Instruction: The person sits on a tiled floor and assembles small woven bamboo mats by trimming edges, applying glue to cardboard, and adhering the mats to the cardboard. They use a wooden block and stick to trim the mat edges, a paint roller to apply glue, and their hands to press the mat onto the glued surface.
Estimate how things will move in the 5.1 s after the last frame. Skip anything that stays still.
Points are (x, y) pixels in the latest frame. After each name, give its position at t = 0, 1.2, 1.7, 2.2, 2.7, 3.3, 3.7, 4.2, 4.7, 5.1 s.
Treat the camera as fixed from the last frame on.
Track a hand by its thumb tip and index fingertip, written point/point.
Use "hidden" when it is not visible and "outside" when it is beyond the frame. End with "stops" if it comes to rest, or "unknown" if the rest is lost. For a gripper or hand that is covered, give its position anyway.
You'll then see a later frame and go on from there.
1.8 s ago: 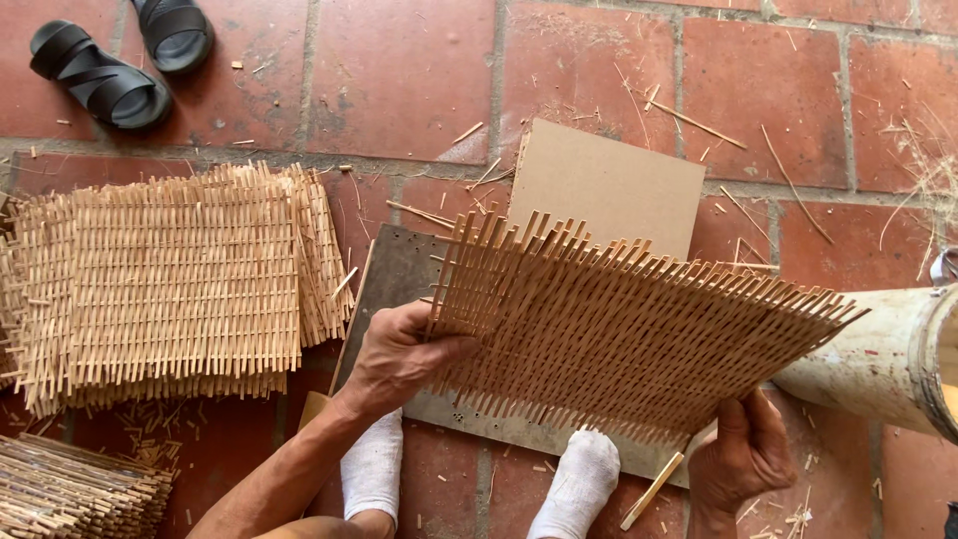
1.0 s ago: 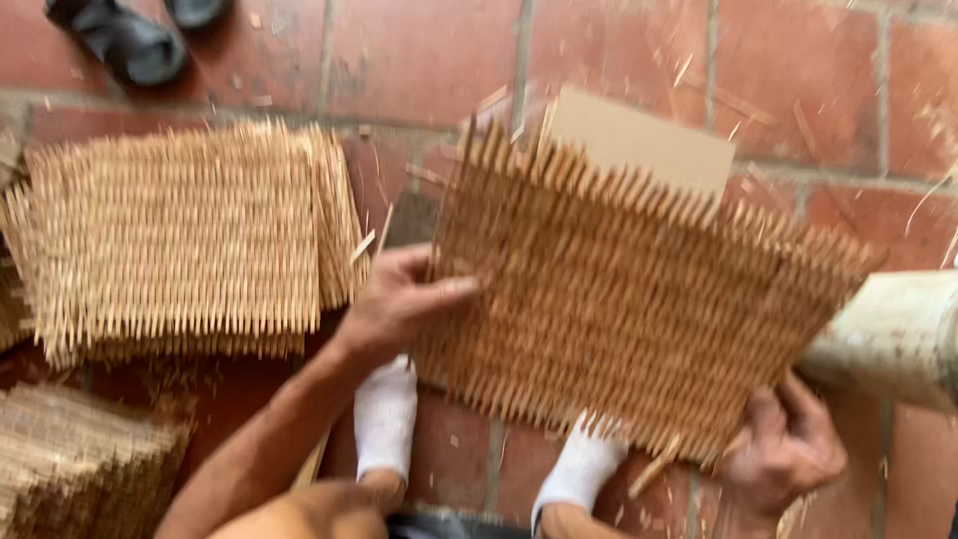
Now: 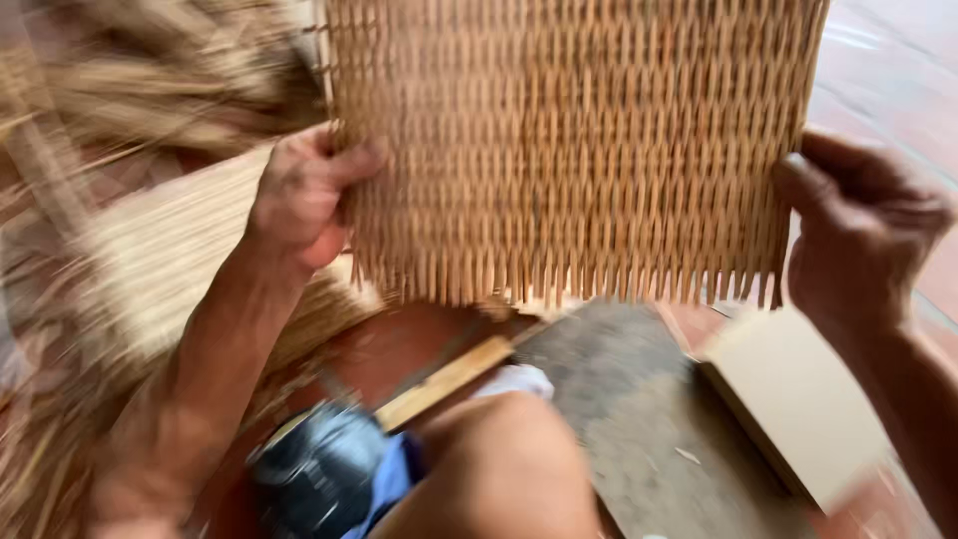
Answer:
woven bamboo mat with cardboard backing: (566, 127) (221, 235) (222, 237) (225, 224) (222, 227) (229, 230) stops
left hand: (355, 143)/(370, 157) (138, 266)/(145, 266) (141, 268)/(139, 272) (145, 255)/(139, 257) (143, 259)/(130, 262) (149, 267)/(136, 279) (158, 255)/(181, 227) (260, 224)/(221, 198) (254, 226)/(221, 193) (257, 223)/(228, 192)
right hand: (782, 168)/(787, 153) (324, 195)/(320, 192) (324, 189)/(325, 196) (340, 184)/(340, 192) (332, 188)/(333, 188) (338, 192)/(338, 190) (336, 195)/(340, 191) (338, 197)/(343, 191) (293, 178)/(299, 151) (254, 201)/(261, 163)

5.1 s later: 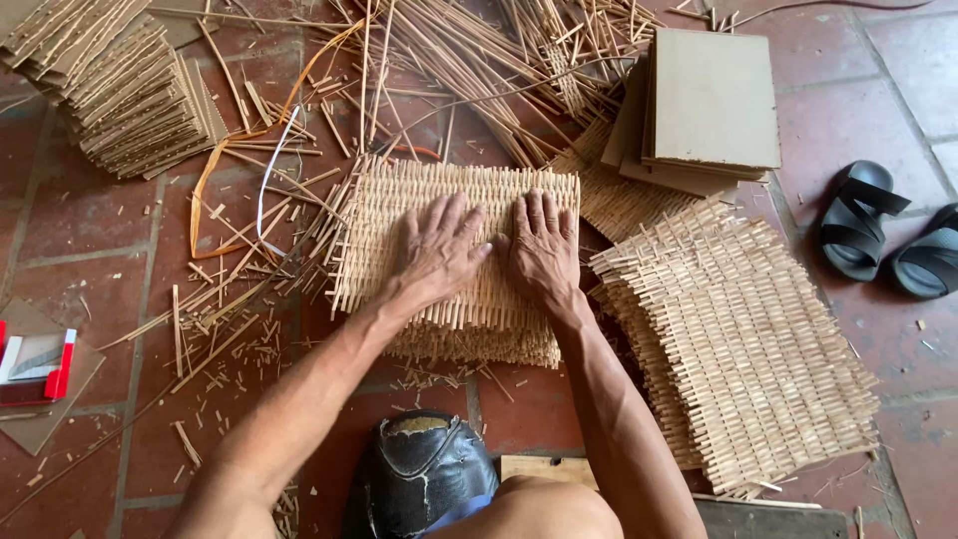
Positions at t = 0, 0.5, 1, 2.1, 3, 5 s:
woven bamboo mat with cardboard backing: (457, 244) (456, 247) (454, 245) (464, 253) (450, 286) (450, 286)
left hand: (486, 244)/(476, 199) (482, 243)/(480, 199) (478, 235)/(482, 191) (461, 283)/(459, 208) (482, 302)/(473, 210) (674, 326)/(656, 314)
right hand: (500, 228)/(523, 191) (498, 232)/(522, 191) (518, 227)/(496, 182) (489, 231)/(520, 187) (855, 455)/(932, 429) unknown

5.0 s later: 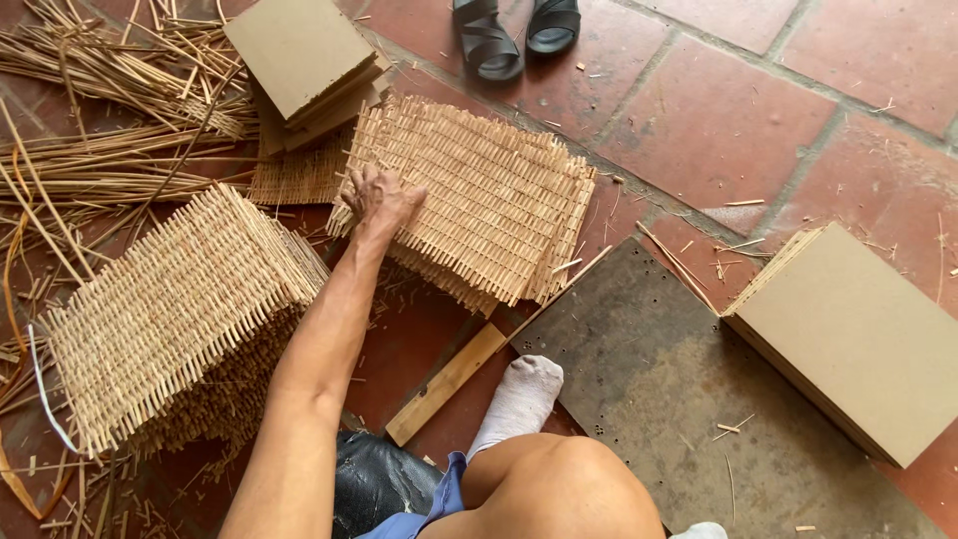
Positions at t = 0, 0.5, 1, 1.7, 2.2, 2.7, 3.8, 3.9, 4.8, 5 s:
woven bamboo mat: (467, 195) (465, 197) (469, 206) (630, 319) (675, 455) (675, 455) (675, 455) (680, 463) (675, 450) (675, 450)
left hand: (422, 193)/(404, 196) (450, 197)/(415, 168) (401, 166)/(391, 145) (525, 265)/(536, 249) (577, 356)/(576, 317) (588, 345)/(593, 320) (598, 348)/(613, 332) (609, 350)/(627, 321) (457, 402)/(461, 375) (366, 405)/(363, 375)

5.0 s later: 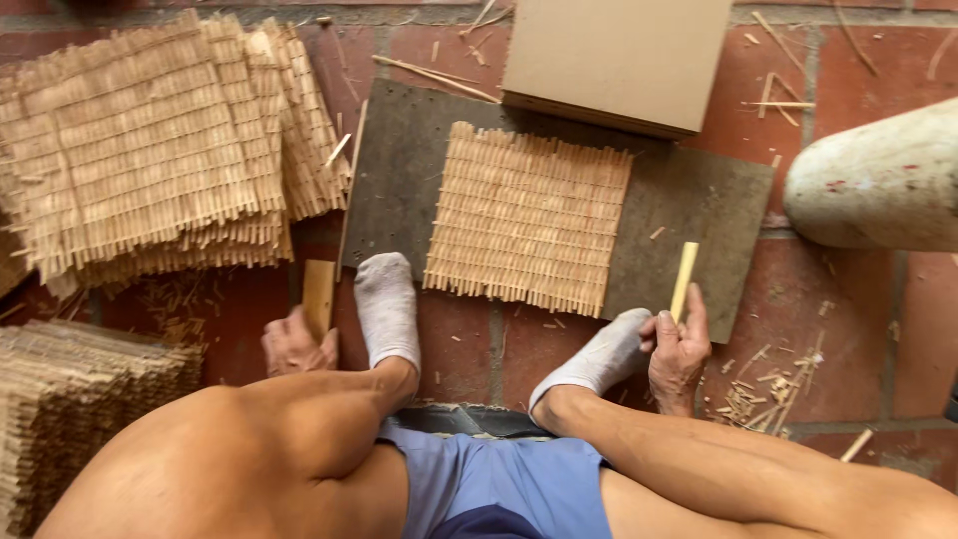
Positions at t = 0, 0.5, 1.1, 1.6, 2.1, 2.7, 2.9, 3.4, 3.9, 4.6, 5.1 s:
flat bamboo stick: (681, 287) (671, 311) (679, 335) (680, 310) (691, 306) (695, 181) (670, 176) (674, 169) (652, 168) (630, 163) (594, 147)
long wooden block: (317, 304) (379, 291) (528, 240) (526, 234) (524, 239) (525, 234) stops
left hand: (246, 388)/(219, 367) (357, 323)/(339, 287) (531, 257)/(547, 228) (537, 262)/(550, 226) (542, 262)/(551, 246) (537, 247)/(545, 231) (527, 251)/(544, 225) (542, 262)/(581, 232) (542, 258)/(580, 230) (518, 278)/(522, 210) (514, 282)/(522, 204)
right hand: (665, 314)/(686, 287) (687, 331)/(681, 308) (685, 368)/(681, 335) (669, 308)/(677, 295) (698, 305)/(724, 260) (676, 175)/(659, 178) (662, 167)/(650, 164) (657, 162)/(646, 160) (631, 163)/(623, 160) (612, 159)/(602, 158) (574, 144)/(568, 140)

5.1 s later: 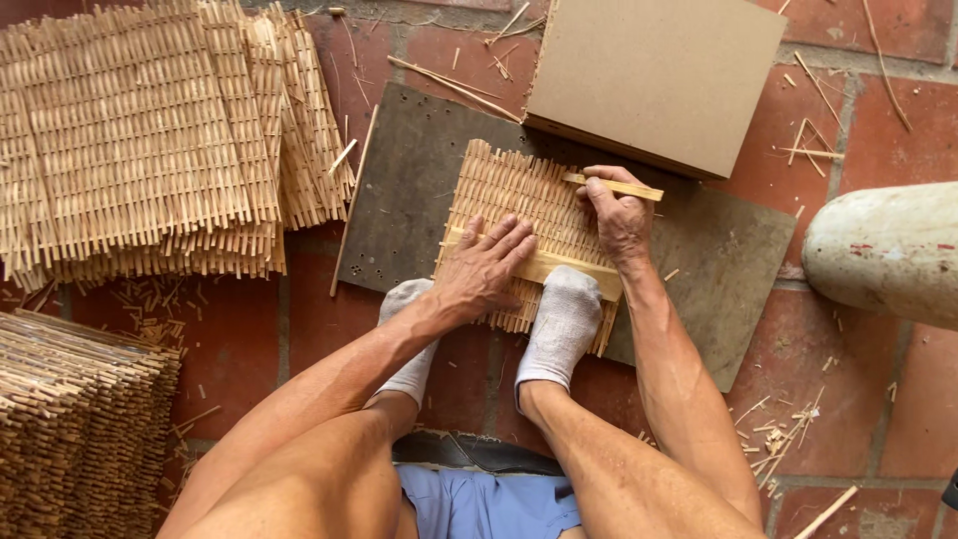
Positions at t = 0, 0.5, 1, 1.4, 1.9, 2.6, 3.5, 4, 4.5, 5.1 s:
flat bamboo stick: (614, 184) (619, 179) (588, 175) (564, 167) (548, 161) (544, 163) (526, 165) (689, 192) (598, 187) (598, 186)
left hand: (515, 311)/(532, 233) (518, 308)/(532, 231) (519, 305)/(532, 228) (518, 306)/(532, 232) (518, 305)/(533, 231) (520, 305)/(536, 230) (517, 307)/(518, 207) (528, 282)/(532, 215) (537, 276)/(563, 226) (529, 277)/(558, 217)
right hand: (593, 179)/(587, 173) (592, 170)/(582, 165) (574, 167)/(563, 162) (545, 162)/(537, 155) (530, 155)/(522, 149) (528, 151)/(517, 147) (507, 155)/(501, 147) (667, 177)/(658, 174) (580, 179)/(574, 173) (581, 179)/(573, 176)

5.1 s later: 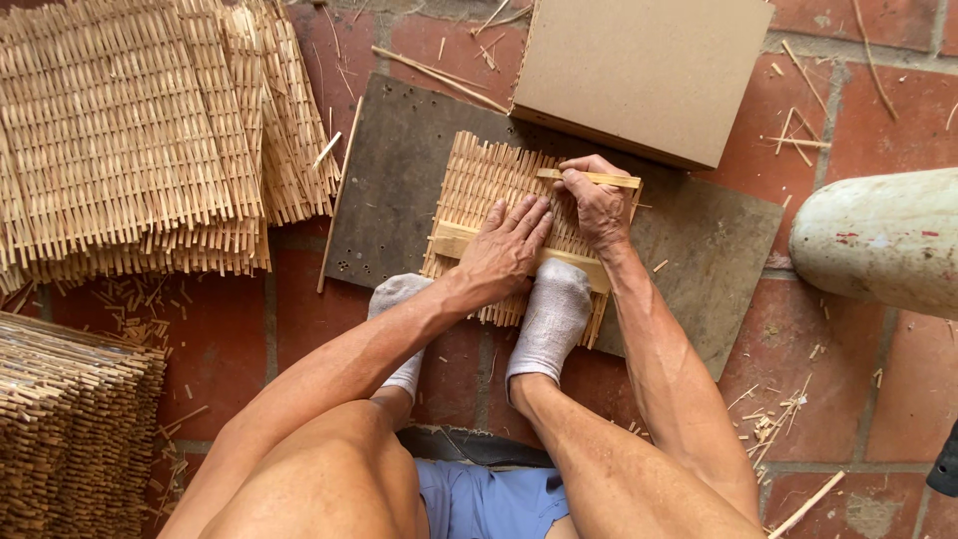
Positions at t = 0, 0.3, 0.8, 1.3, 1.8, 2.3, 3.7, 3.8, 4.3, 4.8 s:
flat bamboo stick: (588, 177) (617, 182) (588, 171) (564, 163) (614, 182) (515, 148) (693, 245) (691, 308) (692, 369) (630, 352)
left hand: (522, 269)/(550, 208) (519, 262)/(550, 209) (525, 250)/(550, 204) (529, 288)/(549, 209) (533, 285)/(536, 205) (530, 285)/(532, 207) (523, 263)/(560, 243) (521, 266)/(547, 248) (518, 281)/(537, 249) (504, 290)/(525, 259)
right hand: (572, 170)/(564, 167) (596, 168)/(587, 163) (566, 161)/(558, 158) (548, 153)/(542, 153) (594, 168)/(585, 168) (496, 137)/(487, 139) (667, 230)/(664, 226) (673, 284)/(670, 283) (679, 353)/(662, 345) (611, 340)/(600, 347)

